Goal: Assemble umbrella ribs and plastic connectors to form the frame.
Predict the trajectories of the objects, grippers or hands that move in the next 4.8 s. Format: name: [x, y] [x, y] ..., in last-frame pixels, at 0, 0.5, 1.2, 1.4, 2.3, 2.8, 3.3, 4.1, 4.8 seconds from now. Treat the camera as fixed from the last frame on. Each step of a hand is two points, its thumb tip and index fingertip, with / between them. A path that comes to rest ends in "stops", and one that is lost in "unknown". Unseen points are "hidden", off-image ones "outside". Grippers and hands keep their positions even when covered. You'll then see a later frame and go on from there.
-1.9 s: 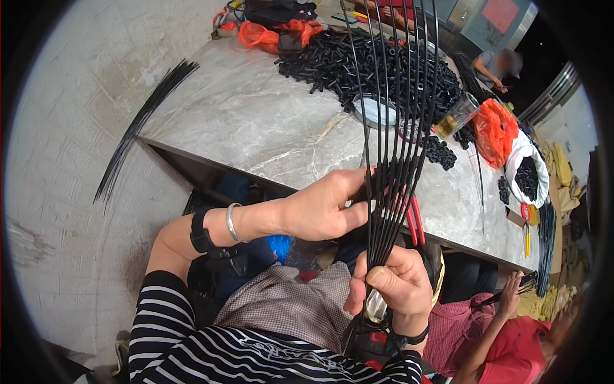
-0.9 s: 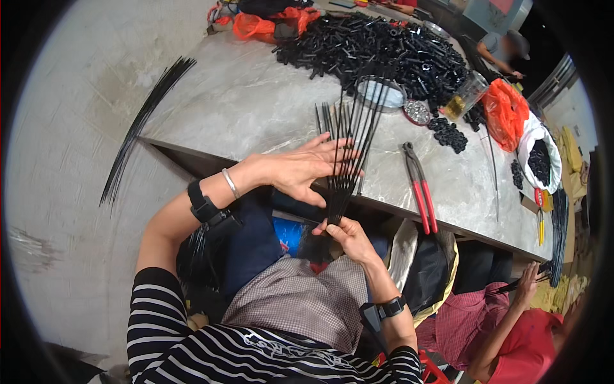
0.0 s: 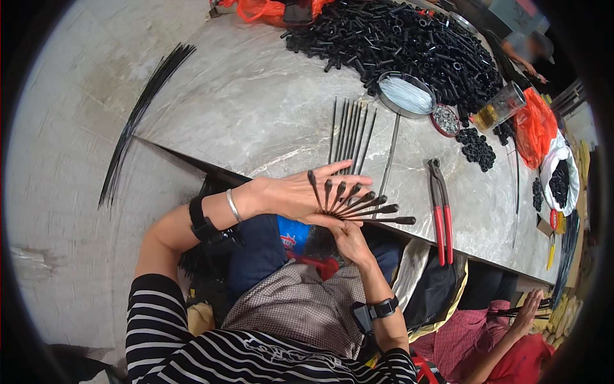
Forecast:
bundle of black umbrella ribs: [341, 197] [344, 196] [343, 193] [345, 192] [340, 196] [340, 195] [337, 197] [315, 204] [314, 205]
thin silver wire: hidden hidden hidden hidden [406, 97] [356, 134] [381, 129] [356, 105] [360, 106]
left hand: [337, 229]/[352, 221] [337, 227]/[342, 223] [338, 226]/[360, 225] [339, 225]/[360, 224] [337, 222]/[366, 225] [338, 221]/[368, 224] [332, 224]/[362, 225] [311, 216]/[342, 220] [309, 217]/[343, 221]
right hand: [329, 225]/[324, 219] [390, 176]/[390, 175] [341, 140]/[365, 139] [345, 139]/[366, 138] [412, 96]/[413, 96] [364, 132]/[364, 129] [389, 125]/[389, 122] [367, 113]/[363, 109] [374, 113]/[369, 109]

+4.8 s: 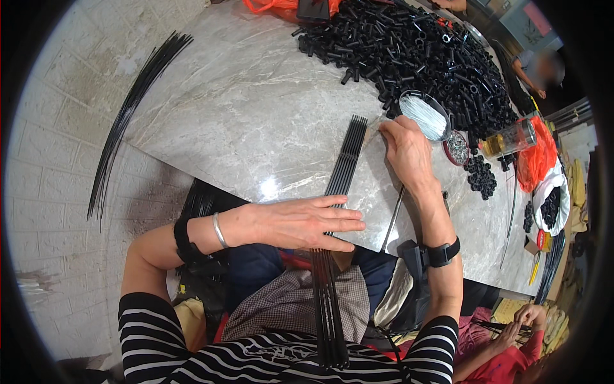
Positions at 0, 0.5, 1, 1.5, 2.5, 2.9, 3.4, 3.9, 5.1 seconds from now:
thin silver wire: [376, 125] [370, 122] [367, 121] [376, 124] [364, 120] [412, 110] hidden hidden hidden
thin silver wire: hidden hidden hidden hidden hidden hidden hidden [423, 110] [369, 122]
left hand: [319, 241]/[353, 249] [323, 243]/[350, 248] [318, 238]/[348, 248] [314, 239]/[346, 248] [313, 242]/[341, 247] [309, 244]/[341, 248] [312, 239]/[340, 247] [306, 244]/[335, 249] [305, 246]/[322, 245]
right hand: [389, 134]/[385, 129] [382, 129]/[380, 126] [375, 125]/[372, 122] [393, 136]/[391, 132] [380, 130]/[374, 120] [414, 118]/[413, 111] [426, 119]/[427, 119] [426, 116]/[427, 115] [386, 126]/[382, 123]

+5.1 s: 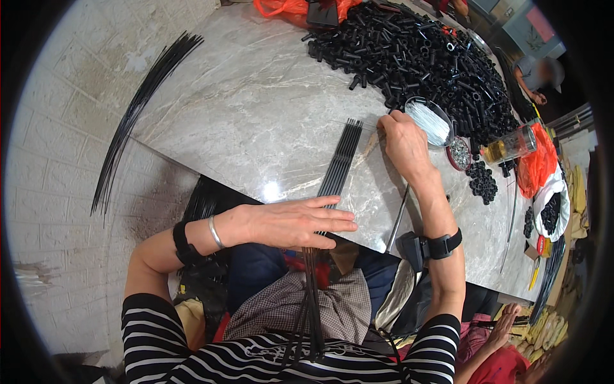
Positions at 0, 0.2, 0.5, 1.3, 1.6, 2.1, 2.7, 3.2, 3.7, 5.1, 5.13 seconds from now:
bundle of black umbrella ribs: [318, 233] [317, 234] [317, 233] [316, 234] [316, 233] [316, 232] [316, 232] [317, 232] [317, 231] [291, 213] [289, 211]
thin silver wire: [374, 127] [371, 126] [364, 123] [363, 123] [357, 121] [356, 122] [356, 122] [358, 122] [352, 120] hidden hidden
left hand: [310, 246]/[327, 245] [312, 247]/[326, 245] [317, 247]/[327, 244] [315, 246]/[325, 244] [318, 247]/[328, 244] [316, 245]/[328, 245] [313, 243]/[327, 245] [316, 243]/[327, 245] [314, 242]/[326, 244] [291, 230]/[301, 229] [285, 227]/[295, 226]
right hand: [391, 131]/[387, 128] [388, 131]/[384, 127] [379, 128]/[376, 124] [380, 128]/[377, 126] [375, 127]/[371, 124] [373, 127]/[370, 122] [377, 128]/[374, 123] [377, 130]/[373, 123] [370, 124]/[365, 117] [332, 125]/[332, 121] [325, 124]/[325, 120]

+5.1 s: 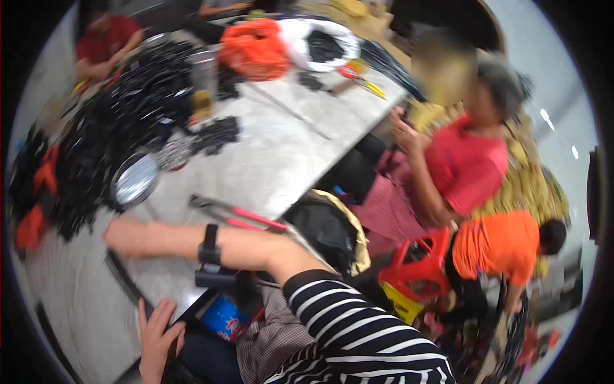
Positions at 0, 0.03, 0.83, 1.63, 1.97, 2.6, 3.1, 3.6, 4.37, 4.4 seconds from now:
bundle of black umbrella ribs: [168, 322] [166, 322] [150, 299] [150, 298] [161, 289] [185, 271] [207, 291] [202, 303] stops
right hand: [127, 239]/[125, 237] [124, 245]/[121, 242] [121, 250]/[119, 232] [118, 253]/[116, 233] [117, 253]/[114, 234] [195, 237]/[182, 218] [218, 308]/[205, 305] [219, 342]/[186, 328] [217, 350]/[199, 347] [217, 351]/[199, 348]

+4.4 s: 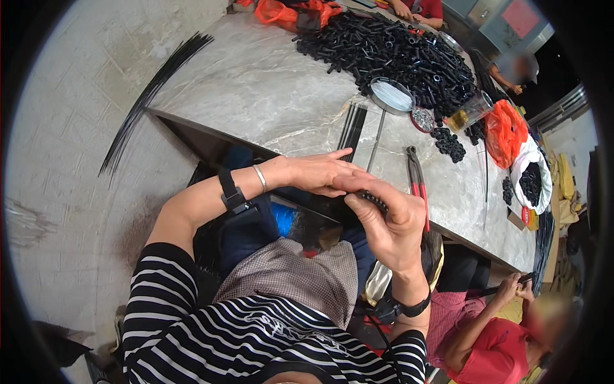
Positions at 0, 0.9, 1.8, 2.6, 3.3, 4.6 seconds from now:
bundle of black umbrella ribs: [345, 178] [346, 167] [347, 161] [339, 172] [339, 172] [340, 165]
thin silver wire: [358, 107] [359, 107] [365, 96] [359, 106] hidden hidden
left hand: [342, 195]/[369, 191] [343, 205]/[369, 193] [352, 207]/[372, 200] [337, 209]/[366, 206] [337, 208]/[368, 206] [331, 209]/[365, 207]
right hand: [348, 199]/[350, 181] [345, 195]/[350, 177] [389, 127]/[390, 117] [353, 121]/[370, 116] [354, 118]/[375, 100] [395, 97]/[397, 89]

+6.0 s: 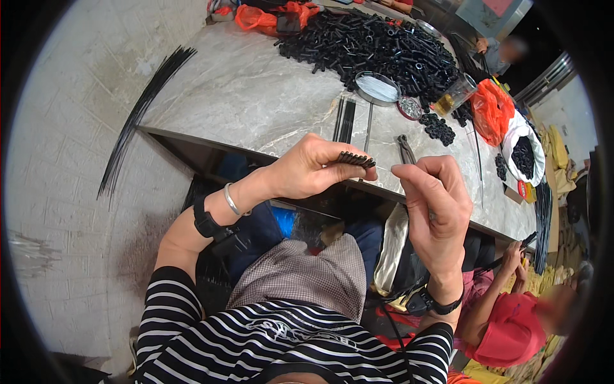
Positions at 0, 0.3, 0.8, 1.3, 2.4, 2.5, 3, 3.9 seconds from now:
bundle of black umbrella ribs: [343, 149] [342, 148] [343, 149] [343, 152] [340, 156] [342, 155] [340, 175] [374, 218]
thin silver wire: [385, 169] [387, 164] [386, 165] [379, 166] [335, 166] [336, 165] [362, 226] [411, 308]
left hand: [358, 172]/[371, 171] [358, 171]/[371, 170] [358, 173]/[374, 169] [360, 176]/[379, 166] [343, 199]/[363, 175] [343, 199]/[364, 178] [337, 195]/[343, 190] [368, 224]/[382, 214]
right hand: [407, 184]/[403, 168] [409, 181]/[405, 164] [408, 184]/[405, 167] [403, 176]/[396, 164] [359, 174]/[352, 157] [359, 175]/[353, 157] [398, 94]/[393, 89] [343, 202]/[348, 160]

